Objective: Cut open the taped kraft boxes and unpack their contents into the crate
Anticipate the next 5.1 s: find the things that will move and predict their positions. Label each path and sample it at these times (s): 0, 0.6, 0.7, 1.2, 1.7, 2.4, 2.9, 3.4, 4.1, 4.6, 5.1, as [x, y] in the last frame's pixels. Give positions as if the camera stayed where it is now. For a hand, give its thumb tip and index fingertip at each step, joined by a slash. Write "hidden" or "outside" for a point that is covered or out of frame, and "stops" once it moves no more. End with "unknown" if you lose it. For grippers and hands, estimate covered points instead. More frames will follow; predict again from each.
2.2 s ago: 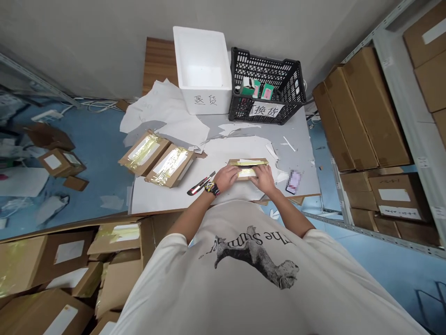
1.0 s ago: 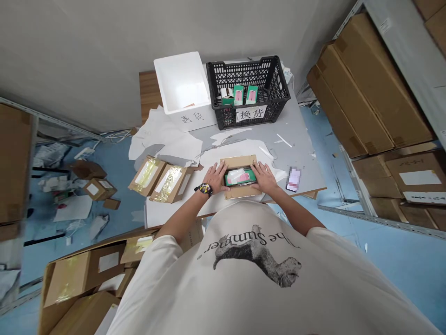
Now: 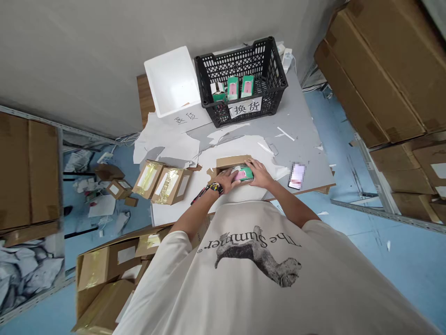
taped kraft box: [233, 171] [235, 168] [235, 168] [236, 167] [236, 164] [231, 159] [225, 170] stops
green product carton: [241, 174] [242, 174] [242, 174] [241, 171] [238, 170] [216, 160] [238, 186] [241, 189] [239, 193] stops
left hand: [239, 180]/[238, 172] [244, 179]/[246, 169] [247, 177]/[247, 169] [250, 177]/[248, 165] [232, 178]/[231, 166] [217, 162]/[203, 154] [241, 191]/[236, 180] [244, 194]/[238, 178] [236, 186]/[239, 180] [243, 194]/[239, 175] [242, 192]/[240, 176]
right hand: [249, 182]/[244, 160] [249, 182]/[244, 160] [249, 182]/[243, 161] [247, 182]/[244, 158] [246, 178]/[246, 151] [245, 171]/[239, 148] [253, 177]/[247, 171] [249, 185]/[245, 185] [245, 186]/[245, 189] [244, 186]/[242, 181] [242, 188]/[240, 180]

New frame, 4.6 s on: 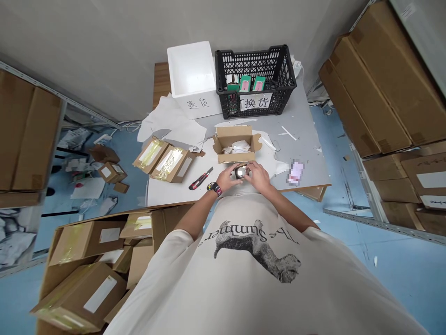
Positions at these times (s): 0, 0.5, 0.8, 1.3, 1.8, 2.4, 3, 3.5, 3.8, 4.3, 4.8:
cream thermos bottle: [240, 172] [239, 173] [239, 172] [245, 166] [247, 153] [243, 149] [248, 149] [251, 150] [253, 151] [254, 152] [240, 160]
left hand: [242, 182]/[240, 164] [241, 181]/[240, 165] [242, 179]/[240, 165] [242, 180]/[240, 164] [230, 178]/[230, 163] [232, 157]/[244, 158] [240, 151]/[251, 153] [246, 152]/[253, 153] [251, 157]/[253, 152] [235, 144]/[237, 135] [234, 152]/[230, 139]
right hand: [244, 174]/[243, 169] [242, 177]/[240, 169] [241, 176]/[241, 168] [246, 168]/[244, 157] [256, 148]/[258, 132] [254, 134]/[252, 127] [250, 139]/[247, 137] [255, 139]/[246, 142] [254, 143]/[252, 140] [250, 151]/[253, 136] [248, 157]/[248, 148]

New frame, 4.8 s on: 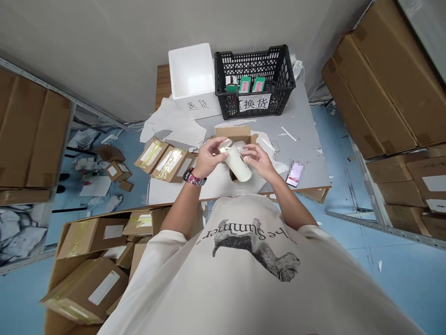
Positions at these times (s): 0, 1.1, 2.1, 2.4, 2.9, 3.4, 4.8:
green product carton: [235, 176] [240, 176] [237, 174] [237, 174] [237, 174] [238, 175] [239, 59]
cream thermos bottle: [236, 161] [231, 167] [237, 172] [237, 173] [237, 173] [237, 174] [239, 54]
left hand: [229, 154]/[226, 140] [228, 171]/[222, 156] [234, 176]/[235, 170] [230, 169]/[234, 168] [225, 169]/[225, 165] [240, 184]/[238, 168] [247, 76]/[237, 48]
right hand: [243, 158]/[244, 150] [243, 180]/[238, 165] [240, 179]/[237, 164] [241, 180]/[238, 164] [241, 181]/[240, 166] [243, 184]/[242, 168] [243, 69]/[243, 22]

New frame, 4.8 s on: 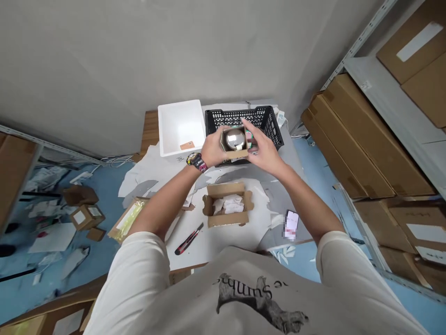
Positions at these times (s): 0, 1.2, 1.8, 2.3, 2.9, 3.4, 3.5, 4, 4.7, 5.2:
taped kraft box: [227, 205] [227, 205] [230, 204] [230, 218] [303, 254] outside outside hidden hidden hidden
green product carton: [236, 142] [225, 134] [236, 139] stops
left hand: [244, 156]/[233, 130] [209, 146]/[211, 134] [220, 213]/[215, 206] [218, 224]/[216, 214] [278, 252]/[277, 233] [369, 326]/[368, 305] outside/[375, 313] [317, 281]/[317, 265] [200, 242]/[200, 232] [148, 252]/[142, 246]
right hand: [241, 153]/[240, 121] [226, 144]/[224, 132] [244, 208]/[245, 204] [247, 220]/[249, 213] [317, 270]/[317, 261] outside outside outside/[404, 330] [263, 236]/[263, 225] [189, 234]/[190, 226]

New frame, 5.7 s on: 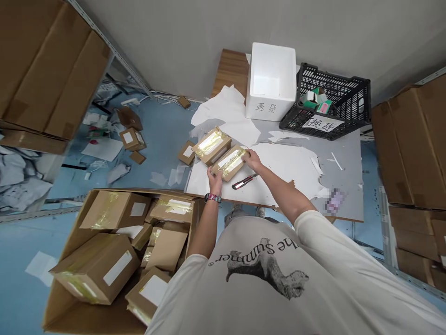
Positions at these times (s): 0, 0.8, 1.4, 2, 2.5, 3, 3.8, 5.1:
taped kraft box: [231, 163] [289, 181] [286, 185] [293, 180] [295, 180] [288, 175] [288, 181] [285, 176]
left hand: [221, 170]/[212, 166] [276, 172]/[272, 170] [275, 180]/[272, 176] [274, 177]/[273, 175] [289, 186]/[291, 179] [266, 167]/[266, 171] [273, 180]/[268, 171] [262, 184]/[264, 181]
right hand: [242, 157]/[243, 151] [304, 178]/[301, 183] [300, 187]/[299, 182] [307, 190]/[305, 186] [306, 189]/[303, 187] [305, 185]/[305, 176] [303, 187]/[304, 177] unknown

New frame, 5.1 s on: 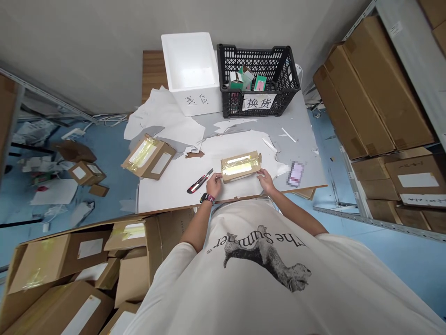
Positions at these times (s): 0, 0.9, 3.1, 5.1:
taped kraft box: [240, 167] [232, 167] [235, 167] [230, 169]
red and black utility knife: [200, 181] [215, 158] hidden [235, 164]
left hand: [219, 181]/[221, 177] [213, 152]/[211, 155] [221, 171]/[216, 162] [223, 174]/[216, 167]

